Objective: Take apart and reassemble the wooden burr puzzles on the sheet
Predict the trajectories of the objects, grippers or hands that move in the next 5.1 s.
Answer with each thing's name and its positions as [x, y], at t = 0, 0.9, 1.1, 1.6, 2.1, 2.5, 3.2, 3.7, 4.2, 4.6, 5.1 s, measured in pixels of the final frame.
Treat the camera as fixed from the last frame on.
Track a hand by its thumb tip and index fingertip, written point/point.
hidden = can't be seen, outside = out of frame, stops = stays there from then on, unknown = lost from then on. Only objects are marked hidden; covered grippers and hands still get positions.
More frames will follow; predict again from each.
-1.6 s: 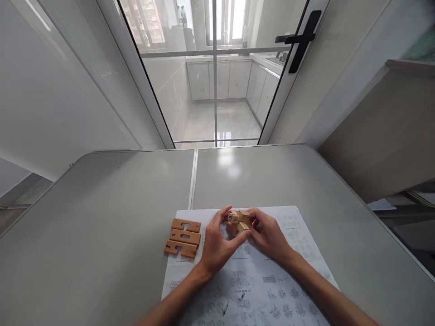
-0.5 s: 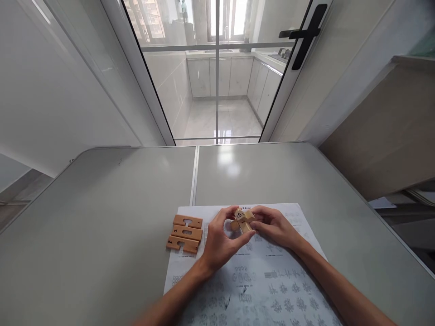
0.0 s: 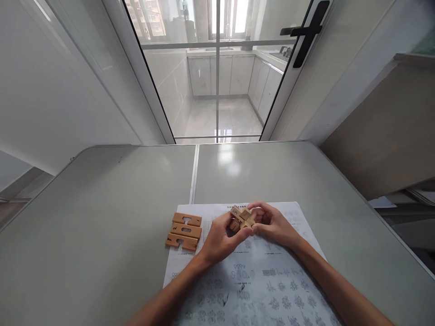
light wooden notched bar: [245, 223] [254, 238] [245, 229] [236, 218] [234, 211] stops
light wooden notched bar: [245, 216] [246, 224] [255, 215] [255, 217] [246, 219] [243, 212] [246, 212] [252, 219] [253, 218] [247, 214] [246, 214]
light wooden bar with black marking: [238, 214] [245, 221] [260, 207] [259, 209] [248, 214] [243, 208] [247, 215] [252, 225] [251, 224] [244, 220] [243, 219]
left hand: [252, 229]/[247, 225] [261, 252]/[252, 228] [253, 239]/[245, 215] [242, 229]/[236, 205] [248, 227]/[245, 234] [243, 220]/[240, 229] [245, 221]/[245, 227] [249, 226]/[250, 227] [249, 228]/[244, 235] [247, 226]/[238, 237] [246, 226]/[236, 237]
right hand: [248, 227]/[244, 213] [250, 220]/[246, 223] [263, 203]/[260, 214] [263, 201]/[259, 214] [253, 210]/[249, 217] [250, 211]/[254, 224] [255, 213]/[261, 235] [260, 219]/[275, 243] [258, 224]/[265, 238] [249, 223]/[259, 232] [247, 223]/[263, 230]

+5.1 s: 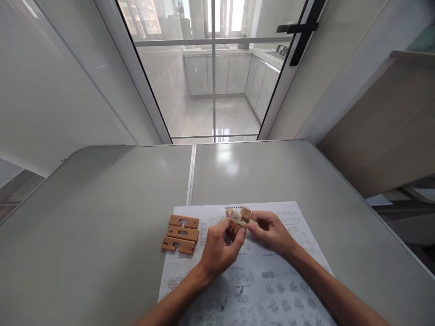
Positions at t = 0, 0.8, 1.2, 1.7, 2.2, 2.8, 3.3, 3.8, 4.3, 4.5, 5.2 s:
light wooden notched bar: [230, 213] [230, 213] [230, 213] [230, 213] [230, 213] [231, 227] [232, 228] [229, 232] [222, 227] [205, 213] [193, 210]
light wooden notched bar: [244, 216] [240, 215] [236, 215] [238, 225] [235, 221] [235, 221] [235, 221] [234, 227] [228, 222] [211, 207] [197, 205]
light wooden bar with black marking: [241, 221] [242, 217] [240, 221] [246, 210] [242, 213] [241, 215] [238, 213] [238, 217] [232, 214] [212, 201] [200, 199]
left hand: [244, 228]/[234, 240] [241, 225]/[232, 238] [239, 227]/[231, 237] [231, 224]/[223, 237] [226, 227]/[222, 237] [235, 234]/[229, 238] [237, 230]/[230, 220] [241, 232]/[237, 205] [237, 226]/[229, 204] [218, 211]/[207, 192] [204, 205]/[195, 190]
right hand: [245, 225]/[261, 232] [244, 224]/[255, 232] [245, 228]/[245, 227] [249, 217]/[258, 226] [245, 218]/[258, 228] [245, 222]/[254, 229] [244, 221]/[252, 229] [243, 223]/[250, 235] [243, 225]/[251, 238] stops

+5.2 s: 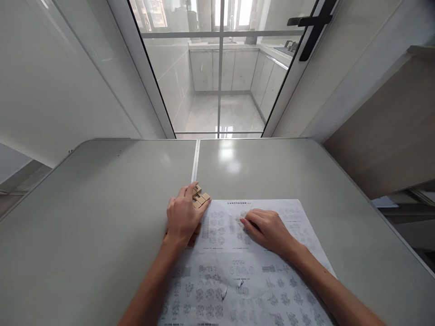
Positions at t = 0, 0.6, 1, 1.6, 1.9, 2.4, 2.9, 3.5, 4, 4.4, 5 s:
left hand: [206, 199]/[198, 184] [205, 200]/[200, 189] [206, 199]/[195, 193] [235, 220]/[231, 225] [248, 248]/[247, 257] [250, 250]/[248, 259] [250, 249]/[248, 259] [250, 250]/[248, 259] [250, 250]/[248, 259] [250, 249]/[248, 258] [240, 252]/[231, 265]

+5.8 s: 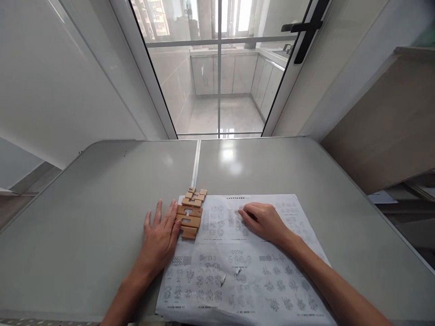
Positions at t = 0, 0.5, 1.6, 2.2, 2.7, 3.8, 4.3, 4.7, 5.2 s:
brown wooden plank with side notch: [189, 211] [206, 222] [236, 205] [231, 196] stops
brown wooden plank with closed slot: [189, 221] [207, 238] [239, 217] [233, 218] [233, 218] [233, 218] [235, 217] [227, 210] [221, 198]
brown wooden plank with side notch: [188, 233] [205, 251] [241, 230] [238, 231] [239, 231] [240, 230] [240, 228] [237, 229] [240, 225]
left hand: [178, 223]/[179, 202] [197, 242]/[197, 217] [237, 211]/[236, 206] [228, 202]/[231, 206] [228, 203]/[233, 205] [232, 209]/[232, 213] [233, 209]/[229, 215] [225, 203]/[222, 214] [221, 194]/[226, 207]
right hand: [242, 210]/[254, 223] [242, 210]/[254, 223] [243, 209]/[245, 217] [237, 227]/[242, 224] [235, 237]/[239, 223] [234, 234]/[241, 224] [234, 234]/[241, 223] [235, 235]/[245, 225] [237, 226]/[249, 231]

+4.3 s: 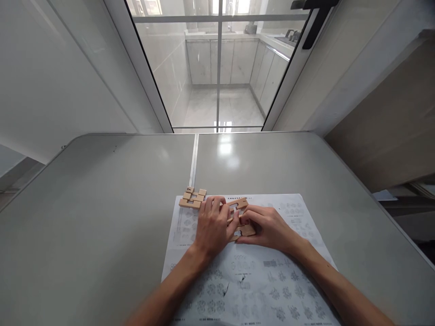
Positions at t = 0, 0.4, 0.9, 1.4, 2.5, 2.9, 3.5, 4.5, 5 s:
brown wooden plank with closed slot: [238, 222] [230, 216] [224, 202] [231, 204] [229, 201] [232, 201] [234, 204] [240, 212] [245, 209]
brown wooden plank with side notch: [243, 232] [239, 232] [243, 228] [245, 215] [239, 211] [241, 212] [243, 212] [232, 211] [235, 204]
left hand: [235, 211]/[231, 218] [227, 207]/[223, 218] [223, 197]/[228, 210] [229, 203]/[237, 212] [228, 204]/[235, 190] [231, 201]/[239, 193] [235, 205]/[252, 201] [243, 210]/[253, 198] [247, 217]/[255, 215]
right hand: [236, 239]/[244, 226] [238, 240]/[249, 229] [240, 230]/[253, 235] [243, 217]/[251, 225] [245, 213]/[245, 222] [245, 215]/[243, 221] [247, 216]/[246, 225] [242, 218]/[248, 229] [246, 214]/[244, 222]

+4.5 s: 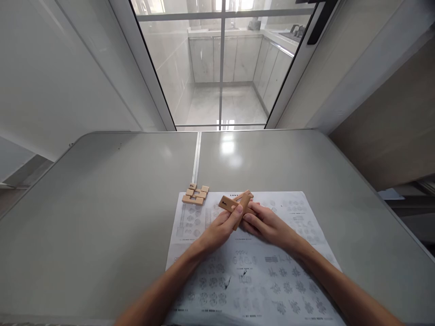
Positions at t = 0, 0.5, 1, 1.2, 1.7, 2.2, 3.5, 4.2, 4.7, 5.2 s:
brown wooden plank with side notch: [245, 197] [245, 197] [245, 197] [245, 197] [245, 197] hidden [245, 215] [232, 199] stops
brown wooden plank with closed slot: [241, 207] [246, 204] [247, 203] [247, 203] [248, 202] [250, 201] [261, 190] [250, 197] [248, 199] [249, 202]
brown wooden plank with side notch: [233, 206] [236, 200] [237, 200] [237, 200] [238, 200] [240, 197] [256, 183] [247, 187] [244, 189] [241, 191]
left hand: [244, 205]/[254, 194] [248, 213]/[257, 211] [248, 211]/[256, 204] [247, 211]/[255, 204] [247, 212]/[252, 194] [245, 209]/[253, 198] [244, 213]/[248, 212] [236, 202]/[240, 199] stops
right hand: [244, 213]/[249, 224] [247, 209]/[245, 217] [249, 208]/[245, 216] [248, 208]/[245, 215] [249, 207]/[248, 217] [251, 205]/[245, 210] [264, 192]/[261, 201] [256, 198]/[250, 205] [252, 203]/[246, 211] [251, 206]/[249, 217]

